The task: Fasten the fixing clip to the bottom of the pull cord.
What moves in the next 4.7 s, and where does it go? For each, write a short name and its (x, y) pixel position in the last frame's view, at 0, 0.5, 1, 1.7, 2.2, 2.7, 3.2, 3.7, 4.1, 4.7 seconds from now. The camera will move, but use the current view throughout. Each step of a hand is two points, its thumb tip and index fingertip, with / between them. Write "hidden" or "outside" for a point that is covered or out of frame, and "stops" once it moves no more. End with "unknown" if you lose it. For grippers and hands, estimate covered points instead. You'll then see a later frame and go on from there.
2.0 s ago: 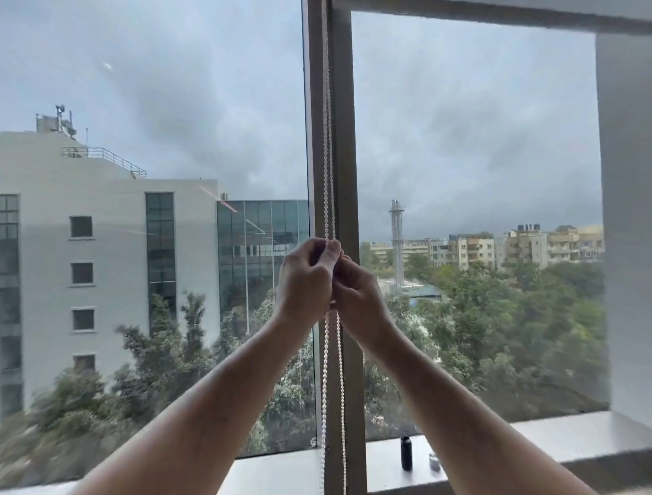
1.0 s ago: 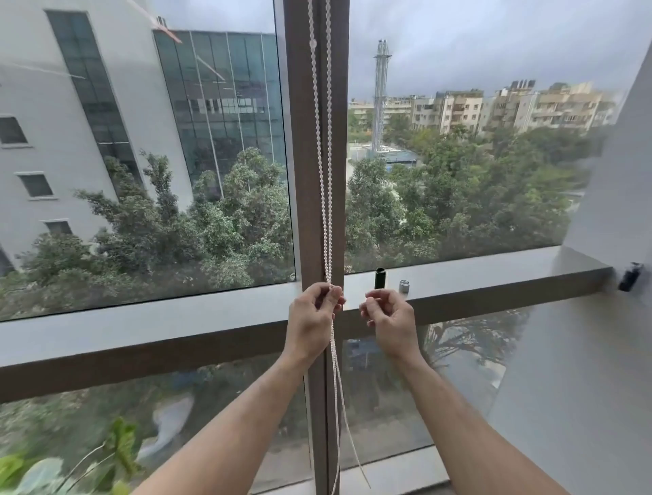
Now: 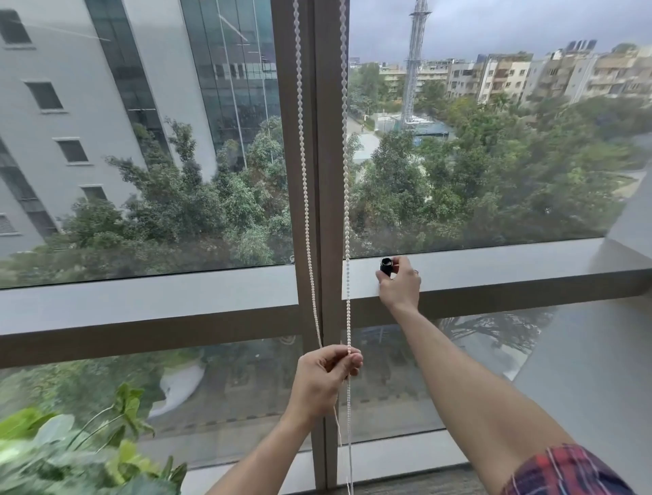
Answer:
white beaded pull cord: (348, 296) (338, 310) (343, 325) (335, 331) (337, 330) (336, 327) (330, 322) (332, 321) (333, 327) (331, 322)
black cylindrical clip body: (386, 267) (368, 342) (358, 376) (342, 378) (339, 378) (337, 374) (334, 367) (336, 368) stops
small grey clip insert: (413, 278) (413, 278) (413, 278) (413, 278) (413, 278) (413, 278) (413, 278) (413, 274) (402, 290) (360, 361)
left hand: (356, 356)/(360, 356) (349, 357)/(338, 354) (350, 383)/(352, 362) (347, 383)/(346, 358) (351, 386)/(346, 356) (350, 382)/(346, 359) (348, 377)/(344, 353) (349, 378)/(344, 353) (351, 379)/(347, 356) (346, 380)/(341, 351)
right hand: (380, 273)/(388, 265) (361, 348)/(359, 330) (364, 371)/(355, 364) (353, 363)/(345, 365) (345, 371)/(335, 358) (347, 364)/(334, 350) (396, 308)/(394, 305) (408, 276)/(418, 269) (391, 288)/(403, 288) (348, 363)/(350, 345)

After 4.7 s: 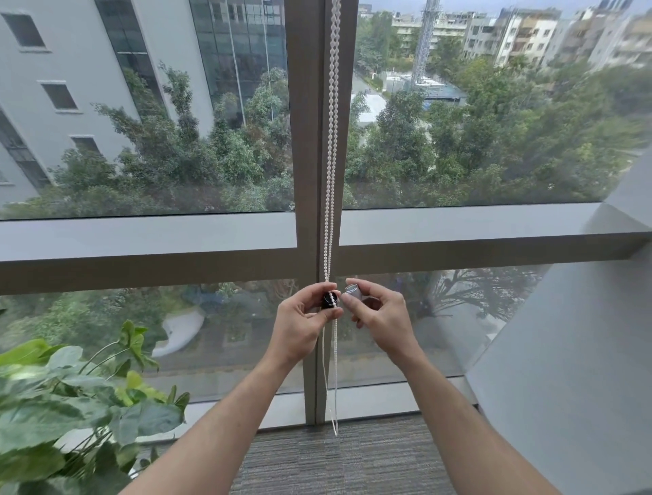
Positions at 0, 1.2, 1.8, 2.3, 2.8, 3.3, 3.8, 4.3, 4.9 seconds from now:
white beaded pull cord: (327, 260) (321, 258) (315, 258) (319, 256) (315, 255) (318, 258) (321, 259) (325, 263) (329, 271)
black cylindrical clip body: (329, 301) (323, 305) (321, 304) (320, 305) (318, 303) (321, 309) (320, 317) (324, 315) (324, 327)
small grey clip insert: (352, 292) (322, 297) (320, 294) (314, 295) (312, 294) (316, 296) (314, 301) (319, 308) (317, 327)
left hand: (339, 313)/(335, 287) (337, 314)/(337, 284) (336, 310)/(336, 281) (335, 310)/(334, 279) (333, 308)/(332, 280) (332, 310)/(331, 282) (332, 312)/(331, 285) (336, 321)/(335, 292) (334, 337)/(336, 304)
right hand: (342, 296)/(344, 282) (339, 295)/(328, 277) (337, 292)/(330, 278) (331, 293)/(325, 283) (329, 293)/(325, 281) (334, 294)/(325, 282) (331, 308)/(319, 288) (328, 291)/(322, 294) (322, 318)/(315, 319)

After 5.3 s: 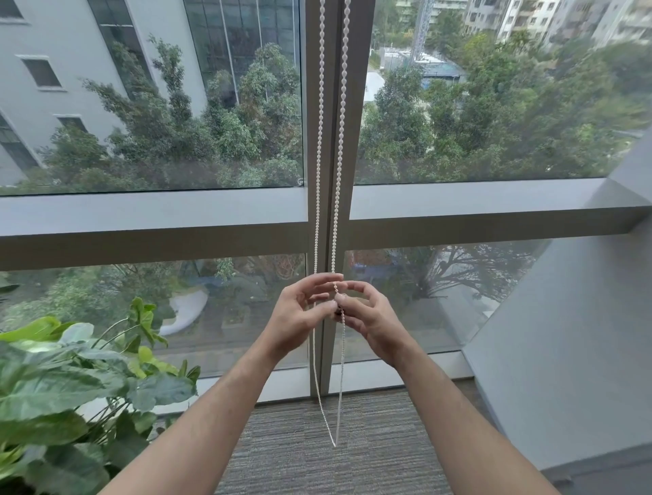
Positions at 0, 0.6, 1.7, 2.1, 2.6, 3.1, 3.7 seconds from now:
white beaded pull cord: (334, 250) (320, 269) (313, 336) (318, 359) (315, 371) (322, 375) (318, 354)
black cylindrical clip body: (338, 310) (337, 334) (344, 393) (345, 414) (338, 435) (335, 441) hidden
small grey clip insert: (335, 310) (331, 336) (336, 398) (338, 419) (331, 437) (328, 439) hidden
left hand: (339, 302)/(342, 274) (322, 302)/(312, 286) (318, 365)/(318, 359) (324, 389)/(322, 386) (323, 405)/(320, 403) (326, 414)/(326, 410) (330, 420)/(327, 405)
right hand: (334, 299)/(337, 291) (318, 341)/(334, 319) (326, 404)/(341, 381) (329, 424)/(341, 406) (321, 439)/(334, 428) (326, 435)/(326, 440) (323, 430)/(322, 417)

